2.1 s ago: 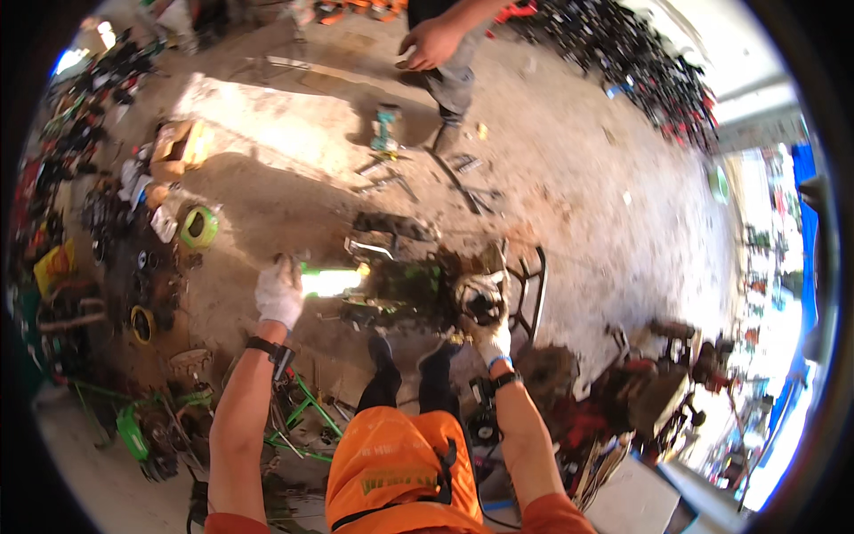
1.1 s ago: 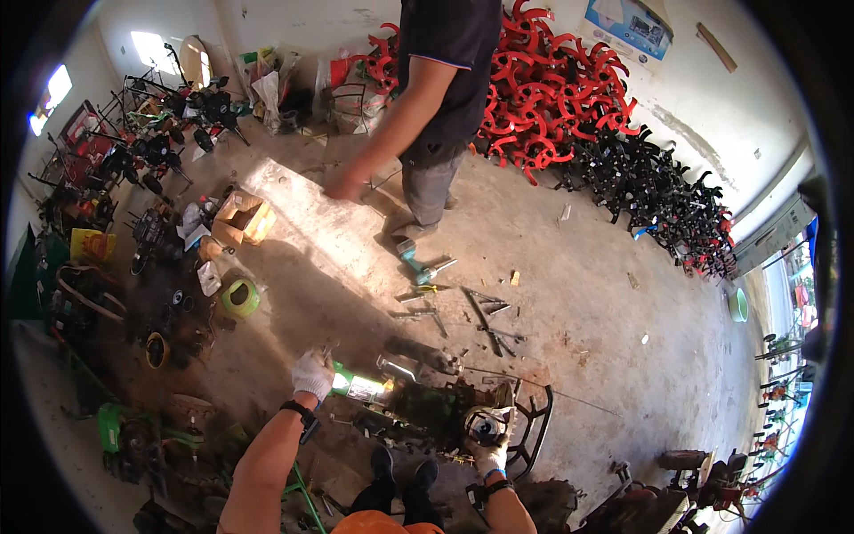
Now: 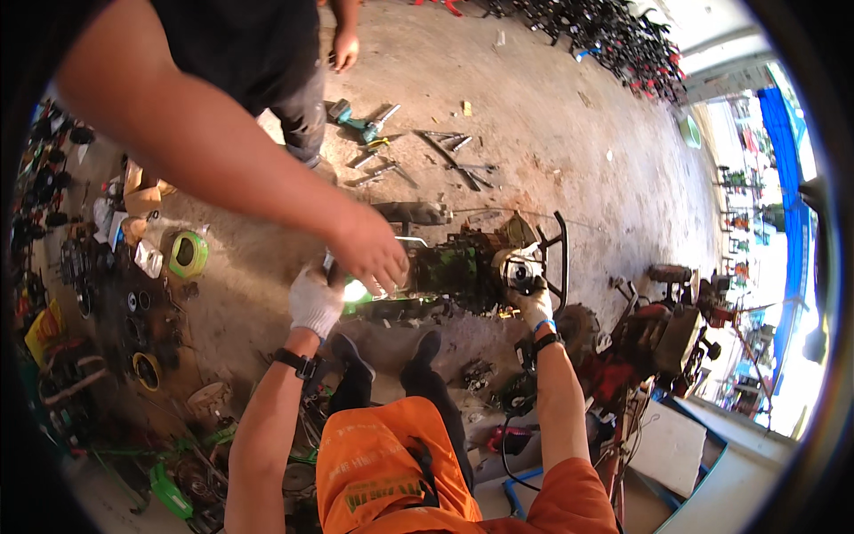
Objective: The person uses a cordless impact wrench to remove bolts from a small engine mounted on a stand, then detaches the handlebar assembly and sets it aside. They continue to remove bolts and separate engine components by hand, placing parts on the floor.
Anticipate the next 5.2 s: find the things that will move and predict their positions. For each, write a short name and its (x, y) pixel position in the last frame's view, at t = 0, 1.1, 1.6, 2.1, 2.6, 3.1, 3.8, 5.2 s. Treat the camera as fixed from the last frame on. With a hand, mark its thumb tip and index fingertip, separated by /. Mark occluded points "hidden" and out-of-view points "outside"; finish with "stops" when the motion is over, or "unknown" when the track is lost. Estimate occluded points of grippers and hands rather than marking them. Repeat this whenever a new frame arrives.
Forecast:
green two-wheeled tiller with engine and black tube frame: (460, 267) (465, 268) (454, 269) (450, 265) (377, 272) (305, 275) stops
left hand: (340, 264)/(330, 263) (410, 390)/(406, 395) (475, 355)/(471, 365) (418, 367)/(430, 357) (272, 378)/(270, 368) (221, 357)/(222, 355) (263, 374)/(253, 377) (460, 406)/(450, 400)
right hand: (507, 290)/(523, 275) (535, 351)/(550, 339) (518, 299)/(517, 289) (459, 323)/(454, 314) (424, 347)/(414, 329) (481, 352)/(476, 345) (476, 354)/(470, 346) (581, 345)/(576, 341)

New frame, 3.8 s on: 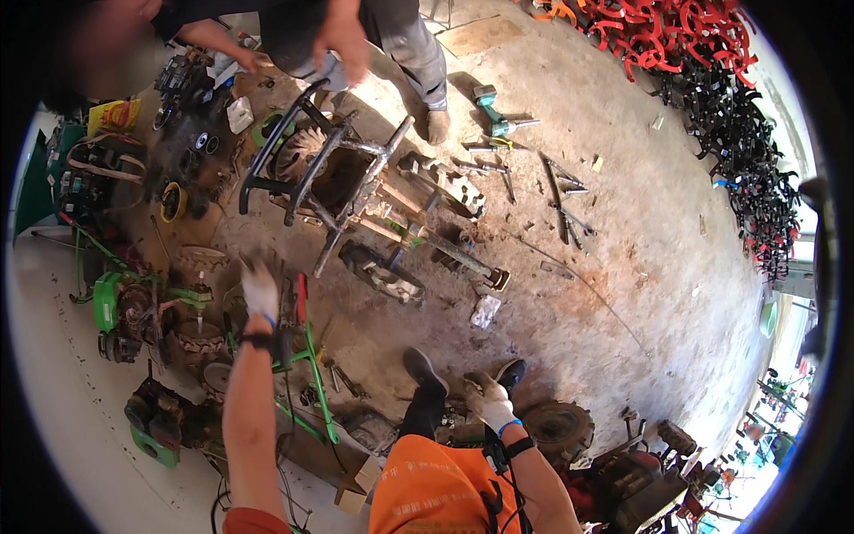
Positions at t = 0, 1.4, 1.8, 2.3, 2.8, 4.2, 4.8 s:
left hand: (259, 260)/(249, 259) (413, 422)/(409, 410) (423, 384)/(412, 379) (453, 442)/(451, 440) (542, 449)/(533, 449) (468, 233)/(466, 232) (490, 233)/(479, 234)
right hand: (467, 386)/(467, 374) (565, 448)/(563, 442) (614, 417)/(605, 416) (649, 364)/(642, 365) (667, 272)/(669, 280) (411, 211)/(420, 228) (423, 212)/(430, 230)

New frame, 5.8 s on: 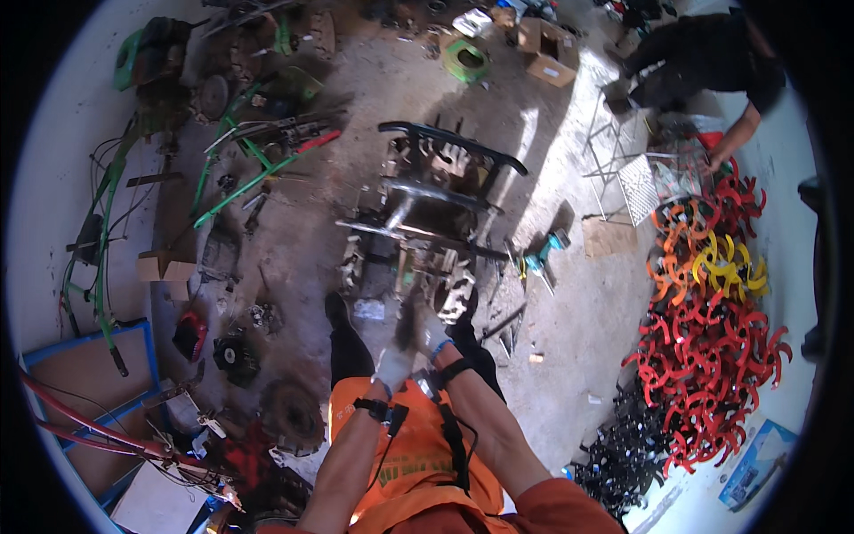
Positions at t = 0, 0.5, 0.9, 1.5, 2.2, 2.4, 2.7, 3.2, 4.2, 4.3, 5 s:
green two-wheeled tiller with engine and black tube frame: (424, 220) (418, 225) (421, 230) (420, 239) stops
teal cordless impact wrench: (543, 252) (543, 252) (543, 252) (543, 252) (543, 252) (539, 259) (536, 288) (491, 379) (431, 321) (431, 312) (421, 296)
long steel socket: (548, 284) (548, 284) (548, 284) (548, 284) hidden hidden hidden hidden (426, 224) (425, 219) (422, 205)
left hand: (416, 342)/(411, 333) (394, 333)/(385, 331) (395, 347)/(379, 327) (378, 391)/(376, 386) (402, 345)/(397, 340) (411, 347)/(407, 342) (426, 344)/(423, 337) (473, 371)/(480, 345) (435, 310)/(431, 304) (434, 302)/(430, 295) (420, 288)/(420, 282)
right hand: (415, 293)/(403, 304) (465, 358)/(467, 350) (515, 444)/(518, 453) (521, 340)/(523, 335) (539, 266)/(552, 259) (530, 268)/(539, 263) (534, 295)/(539, 288) (520, 355)/(520, 339) (454, 248)/(454, 230) (455, 244)/(460, 224) (451, 227)/(451, 207)

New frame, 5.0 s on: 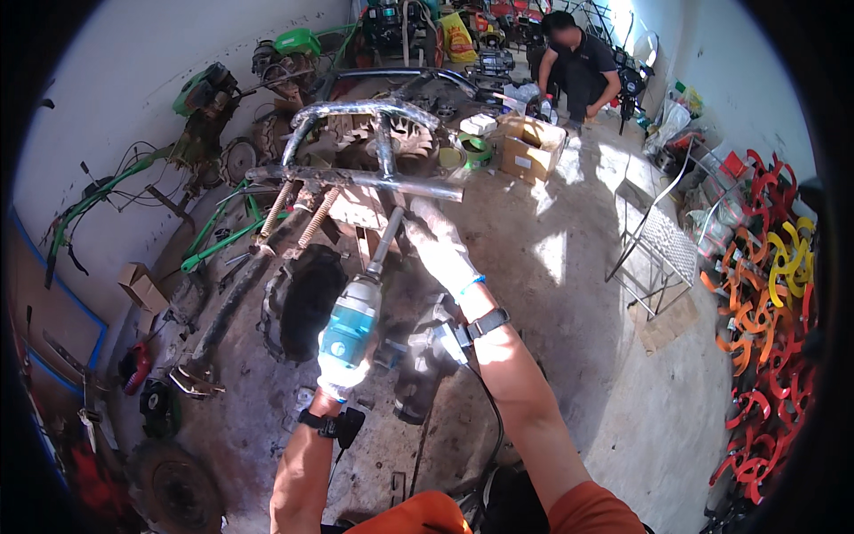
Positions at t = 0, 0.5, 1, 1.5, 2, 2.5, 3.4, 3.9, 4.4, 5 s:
teal cordless impact wrench: (350, 327) (353, 326) (351, 324) (349, 326) (335, 424) (367, 469) (401, 463) (372, 411) (321, 443) (312, 427)
long steel socket: (388, 235) (393, 238) (391, 238) (390, 238) (402, 372) (472, 422) stops
left hand: (367, 344)/(368, 333) (381, 346)/(377, 334) (382, 346)/(385, 332) (368, 342)/(377, 335) (344, 456)/(345, 435) (363, 495)/(368, 481) (400, 497)/(408, 476) (394, 434)/(400, 396) (355, 429)/(352, 391) (375, 436)/(373, 402)
right hand: (409, 227)/(412, 205) (416, 225)/(419, 201) (415, 221)/(414, 203) (410, 219)/(412, 199) (431, 366)/(418, 348) (484, 428)/(483, 415) (504, 333)/(502, 323) (448, 340)/(442, 312) (413, 357)/(389, 339) (412, 341)/(397, 318)

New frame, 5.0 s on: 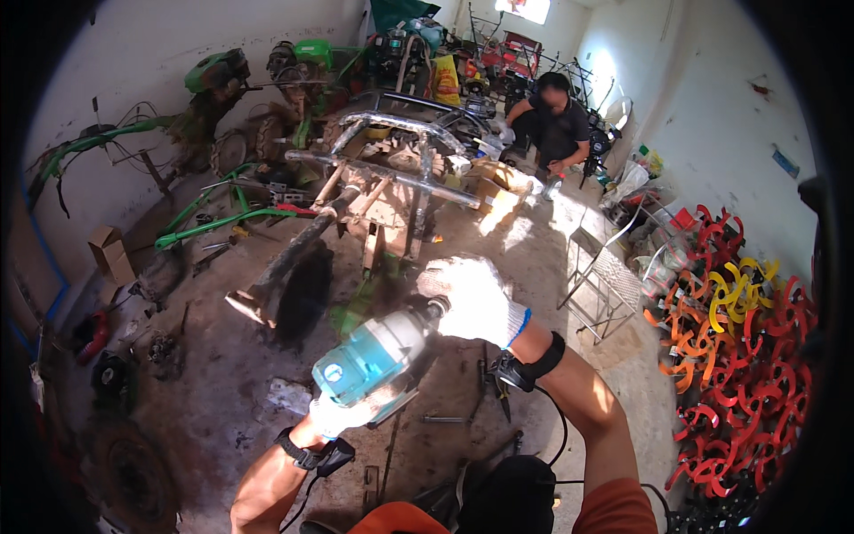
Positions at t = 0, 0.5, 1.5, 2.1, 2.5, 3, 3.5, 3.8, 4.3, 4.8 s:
teal cordless impact wrench: (371, 358) (382, 360) (370, 306) (368, 300) (383, 309) (374, 303) (363, 306) (360, 313) (367, 306) (369, 310)
long dark steel socket: hidden hidden (425, 257) (409, 232) (409, 234) (409, 231) (404, 235) stops
left hand: (389, 397)/(391, 363) (389, 397)/(401, 364) (389, 335)/(391, 312) (380, 316)/(374, 305) (380, 315)/(370, 290) (374, 311)/(368, 295) (382, 326)/(374, 307) (379, 338)/(366, 315) (378, 325)/(367, 301) (380, 330)/(370, 308)
right hand: (431, 309)/(422, 288) (448, 298)/(431, 280) (442, 244)/(442, 223) (422, 220)/(426, 212) (420, 223)/(424, 210) (420, 227)/(428, 212) (424, 225)/(425, 219) (424, 218)/(422, 221) (423, 216)/(422, 216) (422, 218)/(418, 214)

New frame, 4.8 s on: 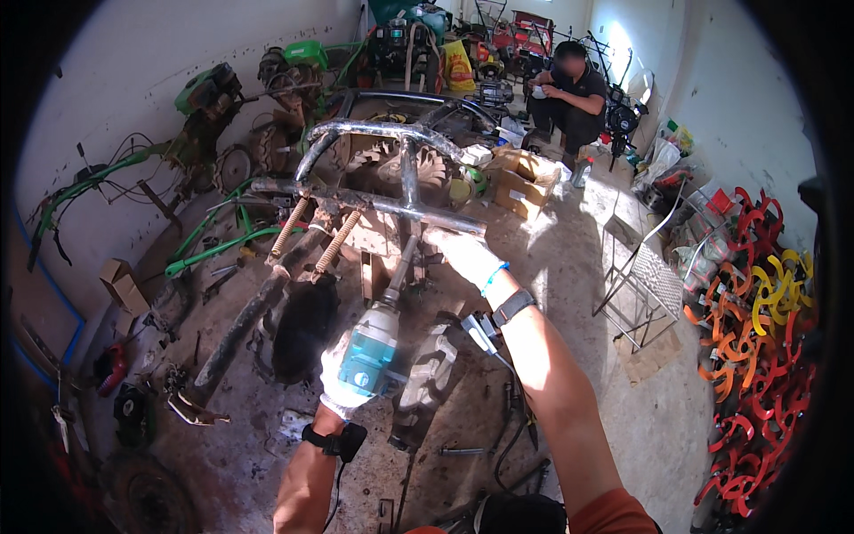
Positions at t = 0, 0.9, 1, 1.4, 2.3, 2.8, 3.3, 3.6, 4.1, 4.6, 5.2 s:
teal cordless impact wrench: (370, 351) (359, 357) (356, 357) (355, 358) (300, 402) (300, 395) (301, 391) (307, 389) (299, 391) (253, 432) (270, 478)
long dark steel socket: (403, 264) (399, 265) (398, 265) (397, 266) (331, 305) (326, 299) (330, 295) (331, 294) (326, 296) (308, 338) (314, 464)
left hand: (384, 373)/(370, 349) (378, 381)/(372, 354) (373, 377)/(373, 353) (375, 384)/(368, 358) (333, 400)/(332, 383) (336, 399)/(332, 380) (336, 395)/(329, 373) (336, 396)/(328, 372) (333, 392)/(323, 366) (280, 428)/(283, 408) (269, 496)/(269, 489)
right hand: (425, 238)/(422, 232) (428, 233)/(415, 219) (427, 235)/(415, 221) (422, 236)/(416, 221) (414, 244)/(402, 239) (411, 241)/(395, 234) (413, 241)/(399, 238) (411, 241)/(397, 237) (411, 239)/(405, 243) (527, 353)/(521, 346) (565, 518)/(566, 515)

